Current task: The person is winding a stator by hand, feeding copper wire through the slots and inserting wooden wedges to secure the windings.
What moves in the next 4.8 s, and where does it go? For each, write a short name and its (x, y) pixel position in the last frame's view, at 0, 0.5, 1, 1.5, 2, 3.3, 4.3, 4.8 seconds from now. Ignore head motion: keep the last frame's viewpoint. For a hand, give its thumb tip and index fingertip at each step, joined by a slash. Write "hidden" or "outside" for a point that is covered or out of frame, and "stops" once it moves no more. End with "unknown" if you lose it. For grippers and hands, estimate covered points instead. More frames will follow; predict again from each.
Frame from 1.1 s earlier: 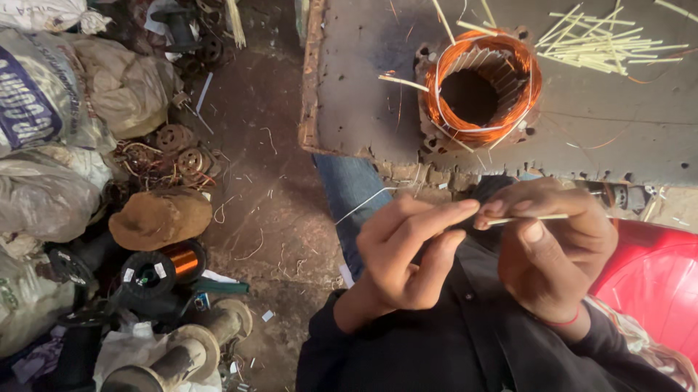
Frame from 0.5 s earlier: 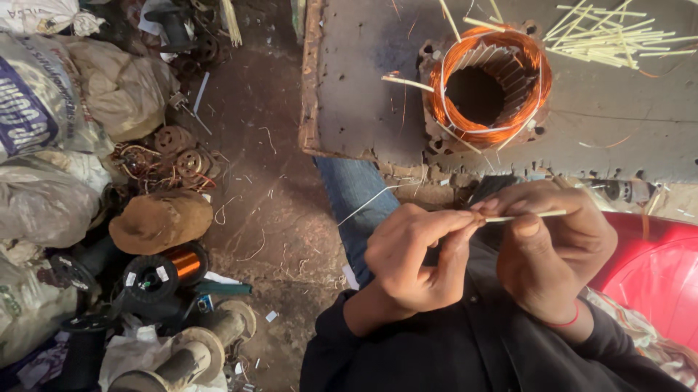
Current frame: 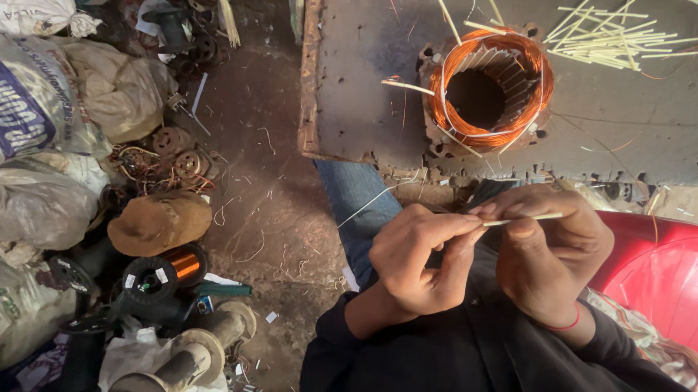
cream insulating sleeve: (522, 219) (530, 220) (520, 230) (545, 228) (494, 227) hidden hidden hidden
length of copper lead wire: hidden hidden hidden hidden (509, 290) (450, 253) stops
left hand: (475, 222)/(468, 219) (473, 221)/(467, 218) (495, 237)/(473, 222) (478, 226)/(470, 201) (485, 244)/(495, 222) (538, 133)/(531, 124) (517, 171)/(528, 159) (528, 168)/(544, 157)
right hand: (527, 225)/(520, 218) (533, 230)/(527, 222) (514, 236)/(510, 225) (524, 236)/(525, 225) (511, 344)/(514, 314) (590, 184)/(641, 165) (533, 215)/(538, 200) (557, 223)/(540, 251)

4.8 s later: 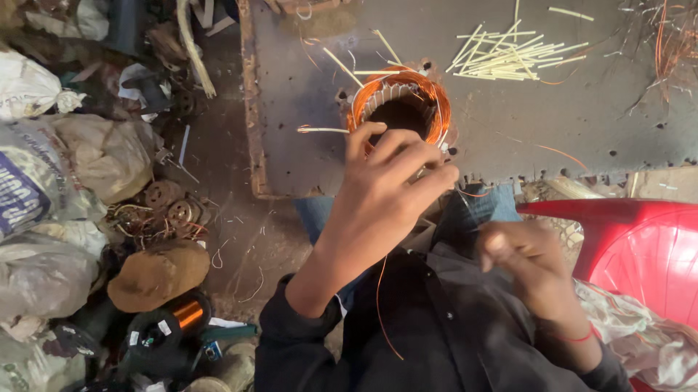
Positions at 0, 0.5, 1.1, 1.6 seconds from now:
right hand: (491, 226)/(486, 254) (460, 186)/(469, 184) (481, 203)/(473, 194) (467, 216)/(458, 202)

